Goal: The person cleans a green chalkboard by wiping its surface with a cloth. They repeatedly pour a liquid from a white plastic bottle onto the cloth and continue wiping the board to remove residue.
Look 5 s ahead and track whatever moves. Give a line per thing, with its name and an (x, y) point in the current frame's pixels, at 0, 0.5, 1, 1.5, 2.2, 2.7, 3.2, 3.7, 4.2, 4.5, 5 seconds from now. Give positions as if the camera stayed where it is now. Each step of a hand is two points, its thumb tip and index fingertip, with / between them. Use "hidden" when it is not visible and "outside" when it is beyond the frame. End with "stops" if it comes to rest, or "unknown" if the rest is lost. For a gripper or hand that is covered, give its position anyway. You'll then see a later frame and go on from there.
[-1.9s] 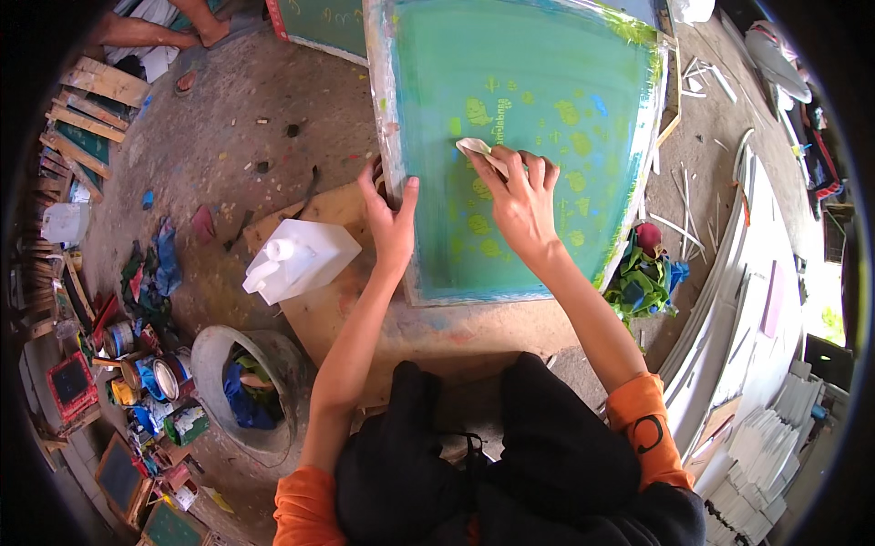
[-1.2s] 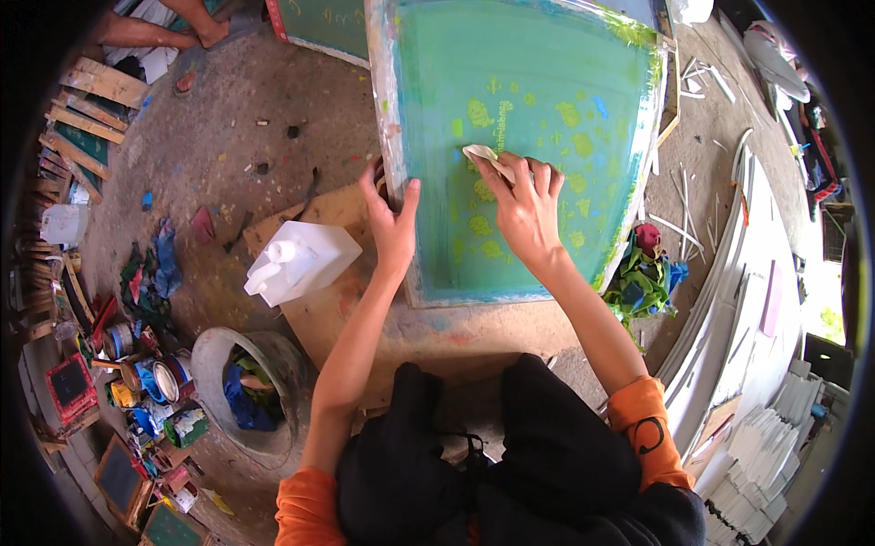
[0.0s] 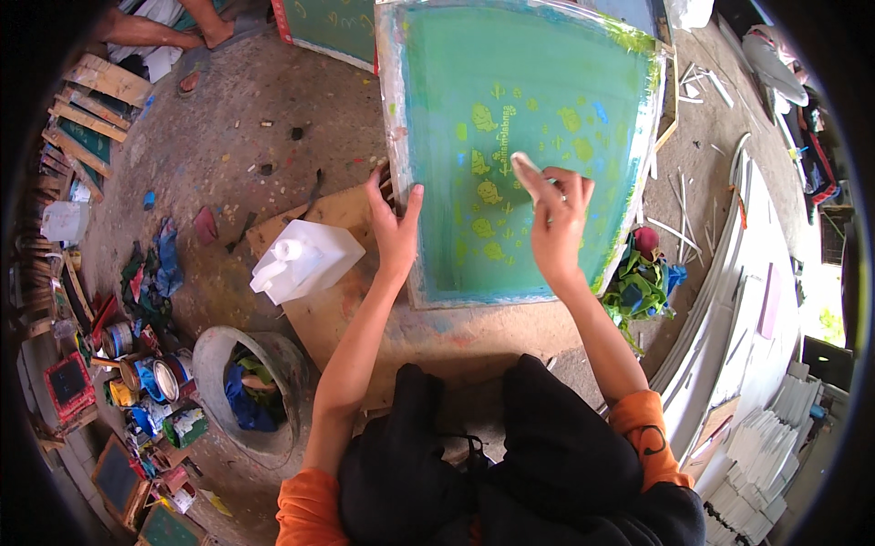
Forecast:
white plastic bottle: (308, 261) (308, 261) (317, 243) (349, 240) (335, 236) (328, 227) (317, 236) (315, 245) stops
green-stained cream cloth: (526, 168) (496, 219) (407, 227) (449, 238) (470, 233) (484, 223) (487, 235) (512, 201) (513, 84) (517, 97) (517, 95)
left hand: (419, 187)/(382, 168) (309, 310)/(276, 297) (332, 265)/(282, 241) (359, 264)/(328, 225) (362, 248)/(389, 218) (358, 247)/(386, 204) (325, 241)/(271, 225) (310, 247)/(261, 239) (407, 186)/(363, 160) (419, 188)/(380, 163) (424, 187)/(386, 164)
right hand: (537, 197)/(524, 163) (509, 184)/(500, 179) (410, 208)/(411, 210) (461, 222)/(456, 206) (487, 229)/(485, 201) (498, 219)/(501, 193) (504, 222)/(502, 198) (527, 186)/(518, 171) (520, 76)/(519, 62) (500, 124)/(486, 92) (503, 131)/(482, 98)

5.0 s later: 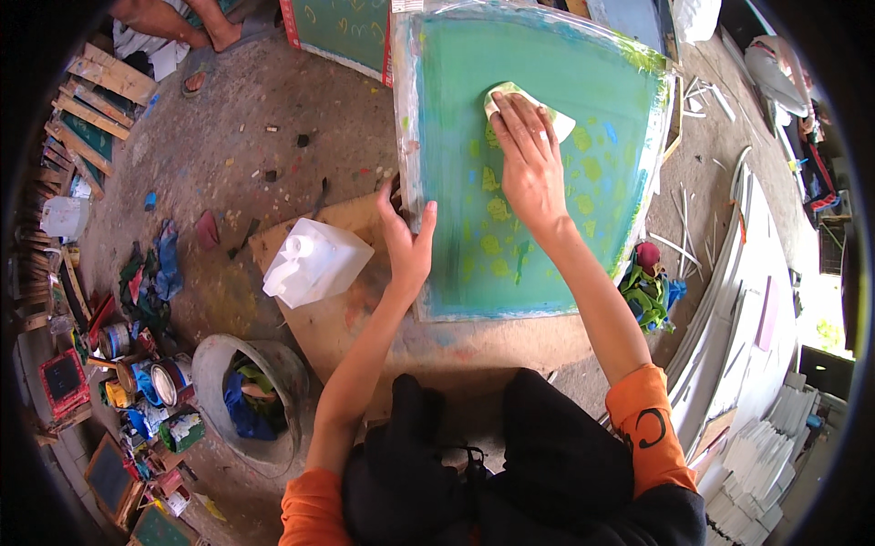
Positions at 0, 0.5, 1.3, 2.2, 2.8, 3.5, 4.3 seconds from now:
green-stained cream cloth: (528, 113) (534, 109) (516, 125) (535, 127) (531, 139) (523, 118) hidden
right hand: (512, 149)/(493, 115) (502, 148)/(500, 116) (479, 166)/(483, 133) (496, 161)/(506, 129) (494, 180)/(500, 148) (491, 149)/(495, 115) unknown

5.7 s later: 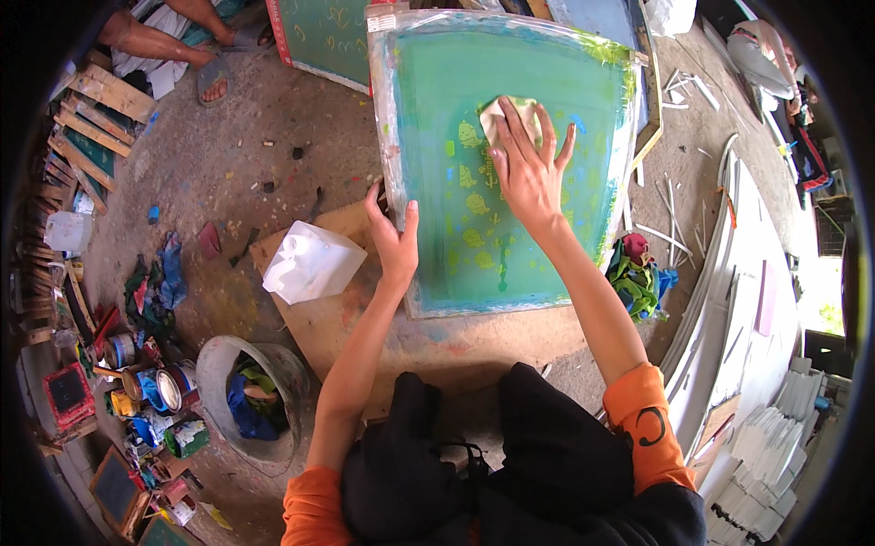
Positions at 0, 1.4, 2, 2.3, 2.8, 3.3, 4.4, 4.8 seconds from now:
green-stained cream cloth: (509, 123) (480, 183) (484, 199) (483, 187) (491, 183) (502, 185) (479, 214) (475, 215)
right hand: (491, 154)/(496, 124) (460, 222)/(452, 190) (468, 229)/(464, 202) (467, 220)/(463, 191) (481, 215)/(478, 183) (490, 218)/(489, 186) (469, 249)/(460, 212) (462, 248)/(455, 210)

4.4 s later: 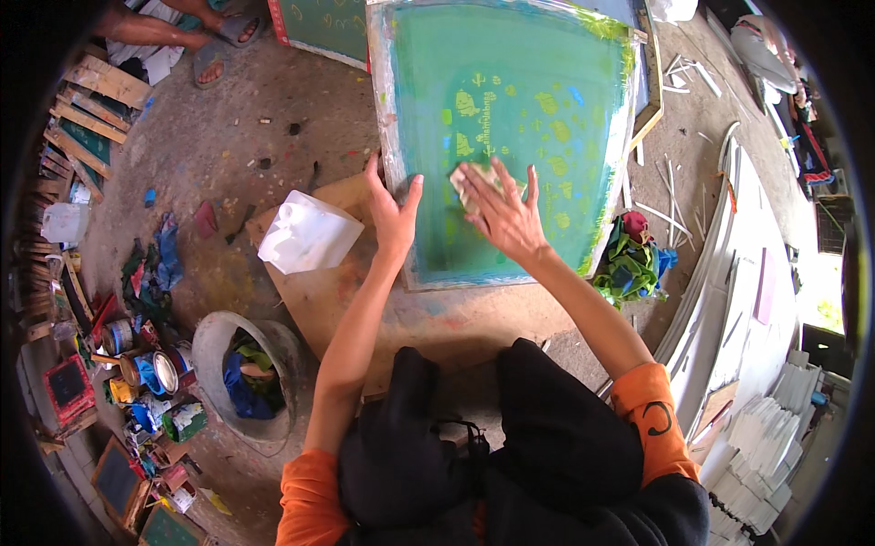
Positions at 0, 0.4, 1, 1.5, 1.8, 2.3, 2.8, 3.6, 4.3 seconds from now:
green-stained cream cloth: (477, 186) (473, 186) (467, 150) (475, 206) (476, 210) (472, 201) (495, 227) (624, 222) (461, 237)
left hand: (418, 175)/(377, 152) (423, 177)/(379, 151) (422, 178)/(381, 151) (426, 186)/(381, 159) (428, 191)/(382, 166) (428, 193)/(384, 170) (432, 222)/(387, 191) (626, 222)/(601, 189) (417, 254)/(388, 240)
right hand: (467, 221)/(458, 182) (460, 220)/(453, 181) (453, 191)/(449, 149) (459, 243)/(447, 205) (455, 250)/(446, 215) (457, 238)/(445, 202) (499, 246)/(486, 235) (695, 200)/(669, 168) (479, 226)/(472, 206)

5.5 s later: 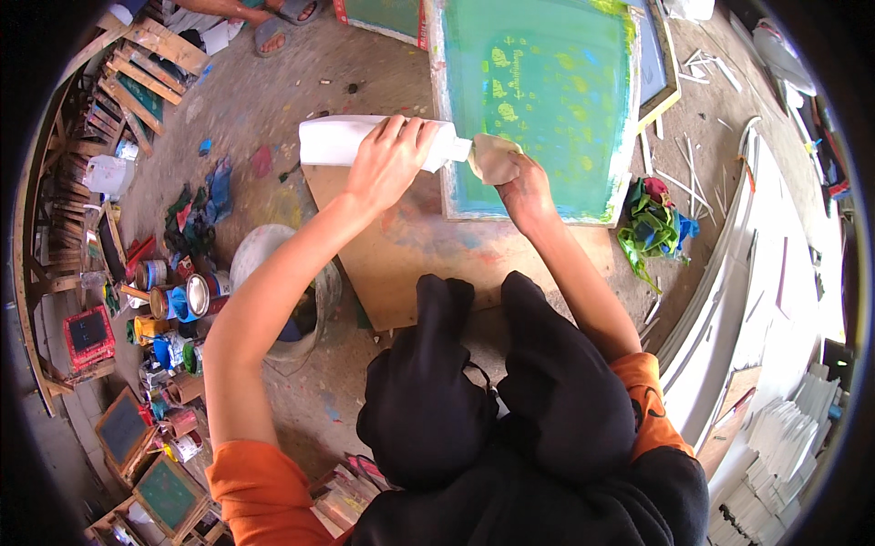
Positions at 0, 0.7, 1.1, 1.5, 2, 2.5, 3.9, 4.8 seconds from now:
green-stained cream cloth: (494, 158) (513, 154) (506, 154) (496, 155) (539, 161) (534, 117) (515, 166) (508, 161)
left hand: (412, 149)/(425, 130) (427, 135)/(440, 119) (421, 146)/(436, 122) (397, 156)/(370, 129) (393, 145)/(366, 129) (456, 152)/(425, 136) (456, 152)/(433, 141) (458, 151)/(434, 140)
right hand: (512, 152)/(495, 141) (532, 150)/(512, 135) (526, 146)/(507, 134) (516, 149)/(503, 143) (559, 157)/(549, 146) (537, 141)/(537, 111) (520, 180)/(525, 168) (506, 181)/(493, 164)

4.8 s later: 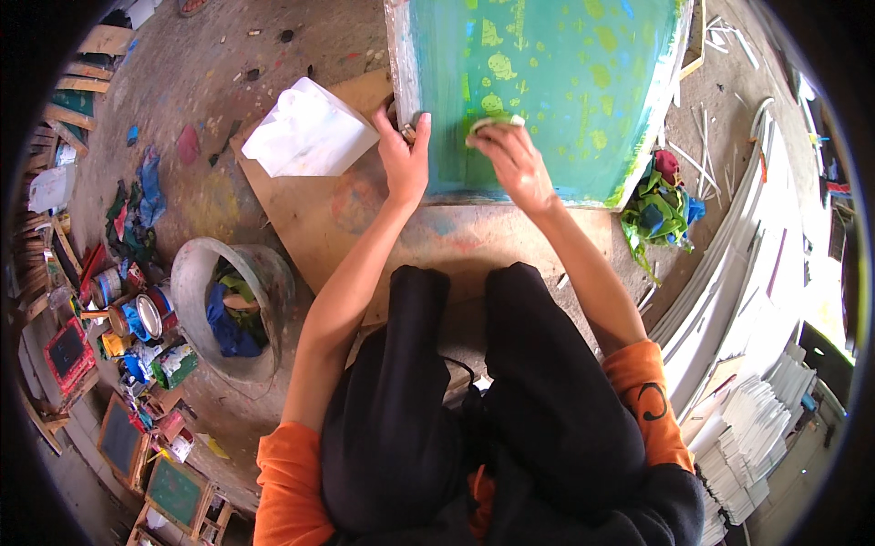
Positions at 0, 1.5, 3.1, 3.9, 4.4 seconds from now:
green-stained cream cloth: (495, 128) (515, 115) (552, 121) (555, 101) (560, 112)
left hand: (425, 114)/(392, 98) (452, 127)/(392, 100) stops
right hand: (491, 153)/(475, 134) (508, 136)/(503, 123) (543, 132)/(541, 122) (548, 115)/(546, 105) (549, 122)/(549, 112)

